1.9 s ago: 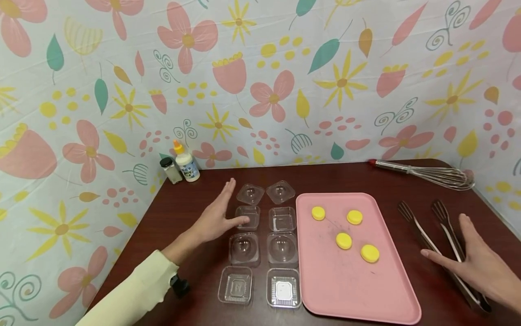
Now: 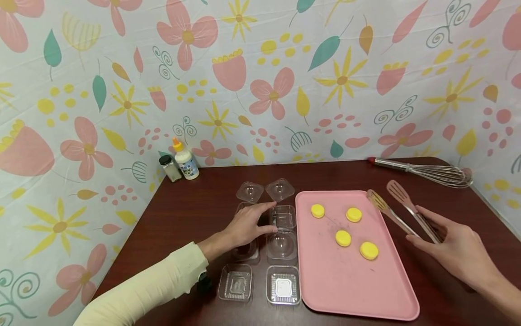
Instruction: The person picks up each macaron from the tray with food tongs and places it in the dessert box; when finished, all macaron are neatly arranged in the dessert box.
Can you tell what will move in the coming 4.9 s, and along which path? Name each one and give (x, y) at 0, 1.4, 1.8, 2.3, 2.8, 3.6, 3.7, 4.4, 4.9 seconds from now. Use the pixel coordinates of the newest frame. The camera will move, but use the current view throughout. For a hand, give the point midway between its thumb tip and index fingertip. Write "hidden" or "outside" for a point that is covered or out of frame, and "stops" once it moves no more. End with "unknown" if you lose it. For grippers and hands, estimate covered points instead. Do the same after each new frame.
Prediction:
metal food tongs: (422, 230) (359, 225) (358, 226) (358, 226) (355, 223) (329, 220) (325, 221) (316, 221) (316, 221)
yellow macaron: (317, 210) (317, 210) (317, 210) (318, 210) (315, 207) (289, 210) (286, 212) (281, 215) (282, 217)
right hand: (421, 222) (359, 226) (357, 227) (357, 227) (357, 223) (332, 222) (327, 223) (318, 223) (317, 222)

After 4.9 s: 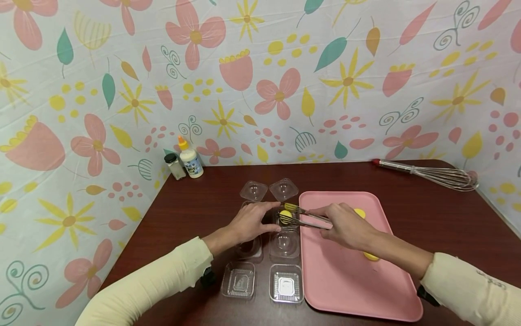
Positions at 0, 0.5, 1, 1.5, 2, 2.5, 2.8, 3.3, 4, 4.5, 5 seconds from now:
metal food tongs: (320, 221) (321, 219) (340, 216) (372, 213) (395, 225) (402, 231) (403, 231) (402, 232) (403, 231) (402, 230) (391, 222)
yellow macaron: (359, 215) (359, 215) (359, 215) (359, 215) (359, 215) (359, 215) (359, 215) (359, 215) (357, 215) (357, 213) (347, 208)
left hand: (290, 216) (290, 216) (290, 215) (278, 207) (258, 207) (254, 210) stops
right hand: (322, 222) (325, 221) (340, 216) (372, 213) (396, 223) (404, 229) (406, 229) (405, 230) (406, 230) (406, 228) (393, 222)

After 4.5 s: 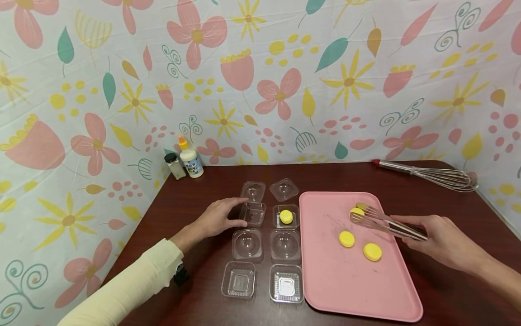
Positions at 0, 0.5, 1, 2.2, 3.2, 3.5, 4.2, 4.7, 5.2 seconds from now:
metal food tongs: (402, 230) (392, 223) (357, 212) (284, 211) (285, 208) (293, 203) (354, 211) (391, 235) (396, 246)
yellow macaron: (357, 214) (348, 208) (317, 201) (252, 210) (254, 214) stops
left hand: (256, 212) (256, 212) (256, 212) (256, 212) (257, 212) (257, 213) (255, 210) (260, 209) (282, 240)
right hand: (406, 229) (393, 222) (362, 213) (289, 211) (291, 207) (302, 204) (349, 213) (391, 237) (401, 249)

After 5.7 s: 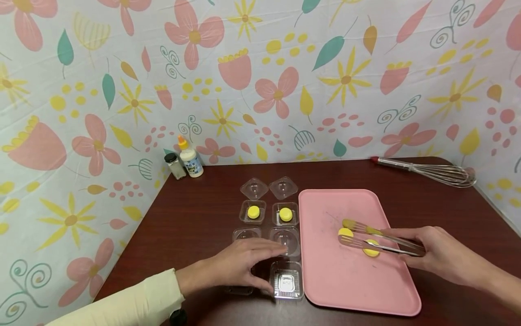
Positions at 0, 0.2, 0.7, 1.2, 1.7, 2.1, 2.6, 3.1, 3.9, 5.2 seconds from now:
metal food tongs: (395, 244) (395, 243) (394, 243) (393, 243) (391, 242) (384, 241) (367, 251) (348, 264) (343, 268) (342, 268)
yellow macaron: (346, 235) (346, 235) (346, 235) (344, 236) (342, 234) (335, 232) (314, 247) (295, 266) (291, 272) (289, 278)
right hand: (398, 246) (399, 246) (396, 246) (395, 245) (395, 244) (388, 244) (367, 255) (346, 267) (341, 272) (342, 269)

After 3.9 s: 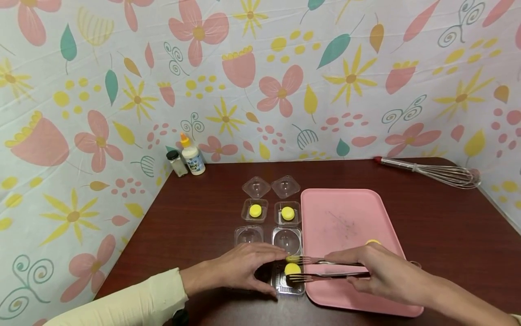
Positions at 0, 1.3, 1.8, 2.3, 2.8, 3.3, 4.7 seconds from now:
metal food tongs: (346, 269) (345, 268) (385, 250) (417, 250) (423, 254) (422, 253) (406, 245)
yellow macaron: (373, 243) (373, 243) (373, 243) (373, 243) (373, 243) (373, 243) (357, 241)
left hand: (291, 276) (292, 275) (285, 266) (259, 256) (250, 266) (246, 271) (245, 271)
right hand: (344, 273) (345, 270) (385, 255) (421, 254) (425, 257) (425, 257) (412, 248)

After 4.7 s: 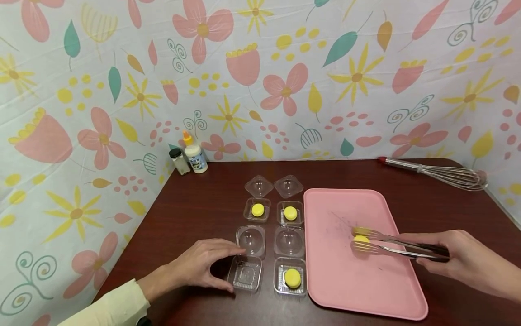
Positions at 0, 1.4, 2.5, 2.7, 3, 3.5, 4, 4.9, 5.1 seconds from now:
metal food tongs: (411, 248) (301, 260) (287, 264) (291, 262) (315, 246) (412, 215) (438, 228) (440, 240) (440, 240)
yellow macaron: (361, 243) (258, 264) (245, 274) stops
left hand: (247, 271) (248, 271) (248, 271) (247, 271) (247, 270) (242, 253) (245, 231) (261, 201) (265, 190)
right hand: (417, 251) (301, 261) (284, 266) (291, 263) (318, 247) (412, 214) (449, 221) (445, 214) (414, 191)

